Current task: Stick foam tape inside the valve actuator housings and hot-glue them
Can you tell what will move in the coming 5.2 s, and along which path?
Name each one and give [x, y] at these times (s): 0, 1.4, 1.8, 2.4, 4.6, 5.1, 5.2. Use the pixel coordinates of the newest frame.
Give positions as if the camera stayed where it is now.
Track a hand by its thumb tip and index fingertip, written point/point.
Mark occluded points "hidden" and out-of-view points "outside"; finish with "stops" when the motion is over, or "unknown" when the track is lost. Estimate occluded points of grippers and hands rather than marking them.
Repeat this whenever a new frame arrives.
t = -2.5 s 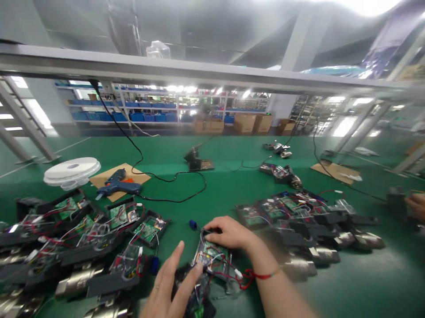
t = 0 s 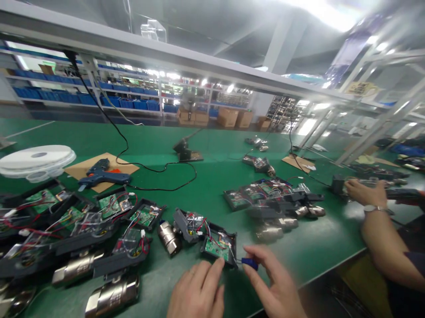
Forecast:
valve actuator with open black housing: [197, 235] hidden hidden [195, 244] stops
white foam tape roll: hidden outside outside [141, 257] hidden hidden hidden
left hand: [213, 282]/[221, 258] outside outside [138, 284]/[132, 258] unknown

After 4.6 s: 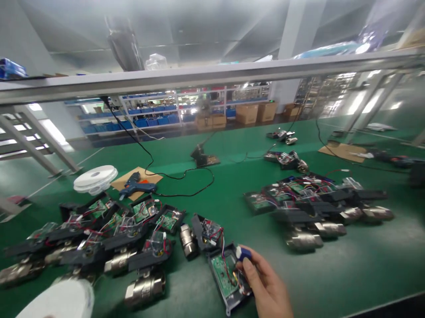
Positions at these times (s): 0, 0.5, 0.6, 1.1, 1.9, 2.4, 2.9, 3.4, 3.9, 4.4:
valve actuator with open black housing: [212, 249] [209, 247] [209, 246] [211, 246] [209, 244] [209, 243] stops
right hand: [244, 259]/[238, 250] [246, 263]/[240, 251] [247, 264]/[240, 251] [247, 269]/[242, 260] [240, 295]/[230, 302] [238, 290]/[229, 293] [235, 296]/[227, 299] [238, 295]/[238, 295] [240, 298]/[239, 296] [250, 281]/[246, 278]

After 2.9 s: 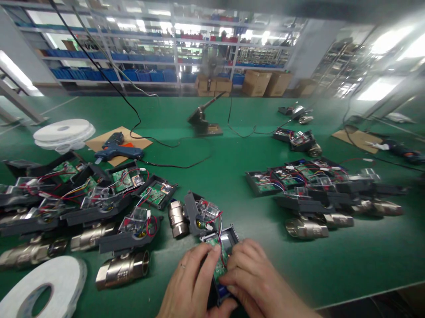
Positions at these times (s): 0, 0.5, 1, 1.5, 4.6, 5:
valve actuator with open black housing: [204, 227] [205, 228] [204, 226] [206, 225] [212, 214] [203, 219]
left hand: [233, 299]/[216, 252] [218, 288]/[224, 290] [224, 291]/[225, 288] [202, 273]/[208, 257] [240, 236]/[226, 210] [219, 249]/[202, 218]
right hand: [230, 285]/[221, 288] [236, 288]/[235, 287] [237, 290]/[235, 287] [248, 269]/[243, 265] [223, 212]/[222, 186] [237, 203]/[236, 184]

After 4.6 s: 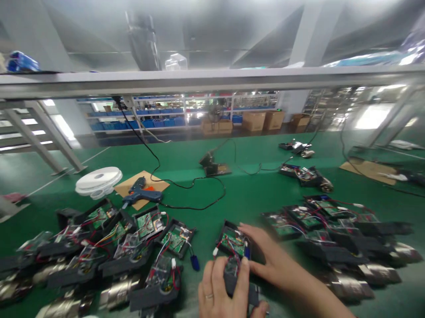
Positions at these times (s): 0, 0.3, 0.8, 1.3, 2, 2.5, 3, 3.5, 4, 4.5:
valve actuator with open black housing: [161, 278] [161, 278] [160, 277] [155, 293] [156, 310] [155, 315] outside outside outside outside
left hand: [268, 294]/[248, 259] [248, 310]/[227, 269] [181, 289]/[182, 277] [159, 317]/[165, 305] outside outside outside outside outside outside
right hand: [245, 261]/[239, 230] [258, 251]/[253, 228] [200, 270]/[188, 248] [187, 267]/[187, 265] outside outside outside outside outside outside

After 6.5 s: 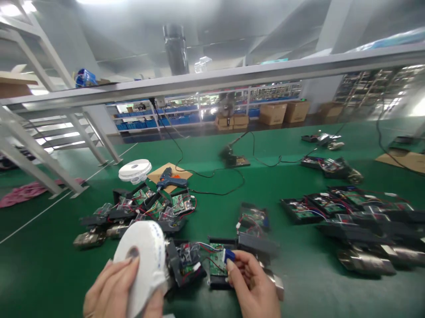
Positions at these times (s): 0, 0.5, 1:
white foam tape roll: hidden [77, 278] [86, 266]

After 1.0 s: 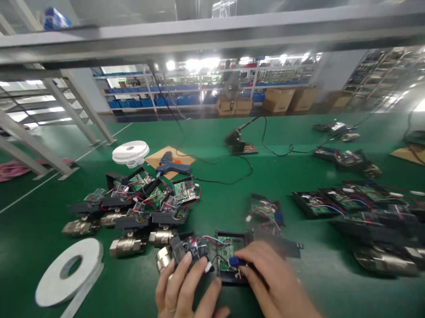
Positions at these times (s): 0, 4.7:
valve actuator with open black housing: [198, 256] [238, 222]
left hand: [227, 295]/[221, 277] [227, 238]/[229, 218]
right hand: [247, 264]/[235, 260] [244, 190]/[242, 196]

